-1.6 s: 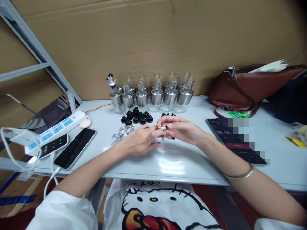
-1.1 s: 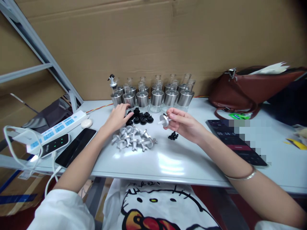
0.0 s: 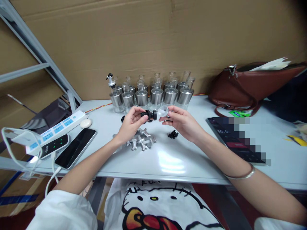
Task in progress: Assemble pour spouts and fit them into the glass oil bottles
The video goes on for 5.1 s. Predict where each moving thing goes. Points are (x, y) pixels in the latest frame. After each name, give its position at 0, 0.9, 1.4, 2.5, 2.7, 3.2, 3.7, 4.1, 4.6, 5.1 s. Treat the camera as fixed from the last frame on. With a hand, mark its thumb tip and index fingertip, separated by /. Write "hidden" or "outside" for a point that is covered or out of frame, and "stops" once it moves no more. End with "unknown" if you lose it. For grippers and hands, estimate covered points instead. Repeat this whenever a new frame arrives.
silver pour spout: (163, 113) (166, 112) (166, 111) (160, 120) (159, 121) (159, 123) (157, 124) (155, 121) stops
black ribbed stopper: (152, 116) (160, 112) (160, 111) (156, 120) stops
black ribbed stopper: (144, 115) (123, 103) (127, 114) hidden hidden hidden hidden hidden hidden hidden
left hand: (150, 116)/(144, 113) (126, 105)/(127, 102) (130, 115)/(132, 112) (154, 127)/(153, 120) (153, 126)/(152, 121) (152, 128)/(154, 124) (152, 129)/(154, 126) (153, 125)/(151, 121) (151, 124)/(151, 117) (153, 126)/(152, 118)
right hand: (166, 113)/(165, 112) (167, 110)/(170, 111) (168, 110)/(170, 111) (162, 118)/(163, 117) (160, 119)/(161, 119) (159, 122)/(162, 122) (157, 123)/(161, 124) (156, 120)/(155, 121) (154, 125)/(154, 119) (155, 127)/(152, 120)

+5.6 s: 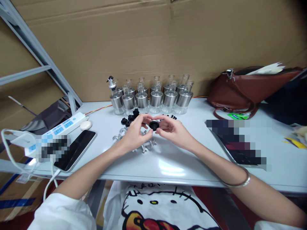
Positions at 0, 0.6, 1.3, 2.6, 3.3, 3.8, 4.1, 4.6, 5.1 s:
black ribbed stopper: (154, 126) (153, 129) (154, 130) (154, 126) (154, 126) (152, 130) (150, 129) (156, 131) (156, 132)
black spout lever cap: hidden hidden hidden hidden hidden hidden (174, 121) (167, 109) (159, 117)
left hand: (151, 130)/(153, 120) (153, 134)/(154, 124) (152, 135)/(155, 126) (150, 129)/(153, 122) (156, 131)/(157, 121) (152, 131)/(157, 128) (150, 130)/(157, 126) (158, 134)/(162, 127) (159, 137)/(162, 129)
right hand: (156, 132)/(151, 122) (153, 136)/(152, 127) (155, 136)/(154, 129) (156, 129)/(156, 125) (157, 127)/(157, 123) (175, 117)/(172, 119) (174, 122)/(172, 122) (172, 112)/(171, 113) (164, 119)/(164, 121)

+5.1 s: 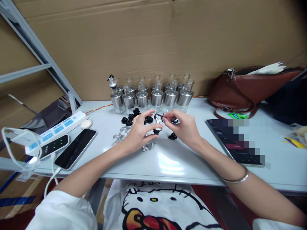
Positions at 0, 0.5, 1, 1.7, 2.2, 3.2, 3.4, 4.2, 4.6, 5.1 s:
left hand: (159, 136)/(162, 128) (160, 134)/(161, 125) (158, 133)/(160, 125) (158, 135)/(161, 125) (156, 134)/(155, 125) (156, 133)/(160, 129) (157, 134)/(160, 127) (161, 138)/(155, 130) (157, 128)/(148, 138) (157, 128)/(147, 138)
right hand: (165, 118)/(164, 120) (163, 120)/(163, 121) (154, 135)/(158, 122) (156, 132)/(161, 132) (154, 132)/(161, 131) (152, 133)/(156, 132) (153, 135)/(154, 133) (157, 127)/(163, 137) (159, 126)/(167, 137) (158, 127)/(166, 138)

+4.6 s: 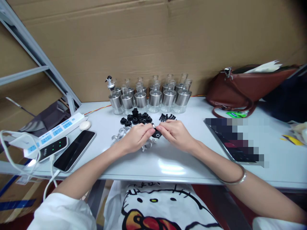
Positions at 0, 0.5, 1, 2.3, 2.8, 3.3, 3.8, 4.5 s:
silver pour spout: (155, 128) (155, 129) (154, 128) (160, 113) (187, 102) (193, 104) (182, 107) (169, 110)
black ribbed stopper: (157, 134) (157, 134) (156, 135) hidden hidden (188, 112) (178, 117) (167, 119)
black spout lever cap: hidden hidden hidden (153, 107) (191, 90) (203, 89) (193, 96) (172, 100)
steel-sleeved glass oil bottle: (127, 102) (127, 102) (127, 102) (127, 102) (127, 99) (164, 139) (165, 151) (167, 148)
left hand: (155, 128)/(147, 138) (156, 128)/(146, 138) (155, 129)/(150, 137) (129, 103)/(120, 89) (128, 102)/(131, 94) (162, 138)/(165, 117) (165, 152)/(161, 137) (174, 162)/(159, 130)
right hand: (157, 126)/(166, 137) (156, 127)/(165, 138) (155, 127)/(159, 133) (165, 120)/(155, 121) (181, 115)/(179, 105) (183, 119)/(193, 104) (179, 131)/(184, 105) (161, 134)/(166, 112)

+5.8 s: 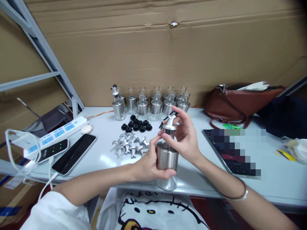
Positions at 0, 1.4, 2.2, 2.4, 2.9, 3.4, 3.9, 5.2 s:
silver pour spout: (170, 124) (170, 127) (131, 89) (131, 90) (121, 81) (121, 79) (129, 88) (127, 93)
black spout lever cap: (171, 115) (170, 118) (132, 82) (132, 84) (120, 74) (120, 71) (128, 82) (126, 88)
steel-sleeved glass oil bottle: (167, 160) (168, 164) (131, 104) (132, 105) (128, 101) (128, 99) (131, 105) (130, 109)
left hand: (177, 177)/(163, 135) (176, 180)/(166, 139) (136, 105)/(128, 94) (135, 108)/(129, 96) (132, 104)/(124, 92) (132, 102)/(123, 90) (135, 108)/(128, 98) (129, 125)/(130, 121)
right hand: (161, 133)/(173, 108) (162, 136)/(167, 115) (177, 121)/(176, 113) (177, 122)/(175, 115) (162, 121)/(160, 118) (120, 122)/(126, 120) (122, 128)/(127, 128) (139, 124)/(134, 123)

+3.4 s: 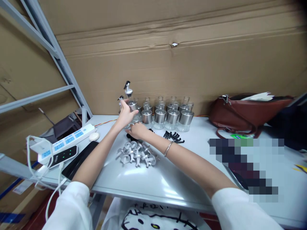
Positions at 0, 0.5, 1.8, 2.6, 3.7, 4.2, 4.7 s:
silver pour spout: (128, 91) (135, 99) (133, 103) stops
black spout lever cap: (127, 84) (134, 93) (132, 99) stops
steel-sleeved glass oil bottle: (133, 109) (136, 114) (135, 118) stops
silver pour spout: hidden hidden hidden hidden (153, 160) (165, 152) (166, 167)
left hand: (137, 111)/(129, 101) (140, 117)/(134, 108) (134, 133)/(135, 129) (132, 133)/(135, 131) (151, 149)/(156, 145) (169, 163)/(173, 157) (173, 176)/(169, 172)
right hand: (126, 130)/(131, 128) (127, 136)/(132, 136) (144, 132)/(139, 131) (145, 134)/(140, 129) (159, 164)/(158, 162) (166, 145)/(173, 153) (164, 145)/(168, 150)

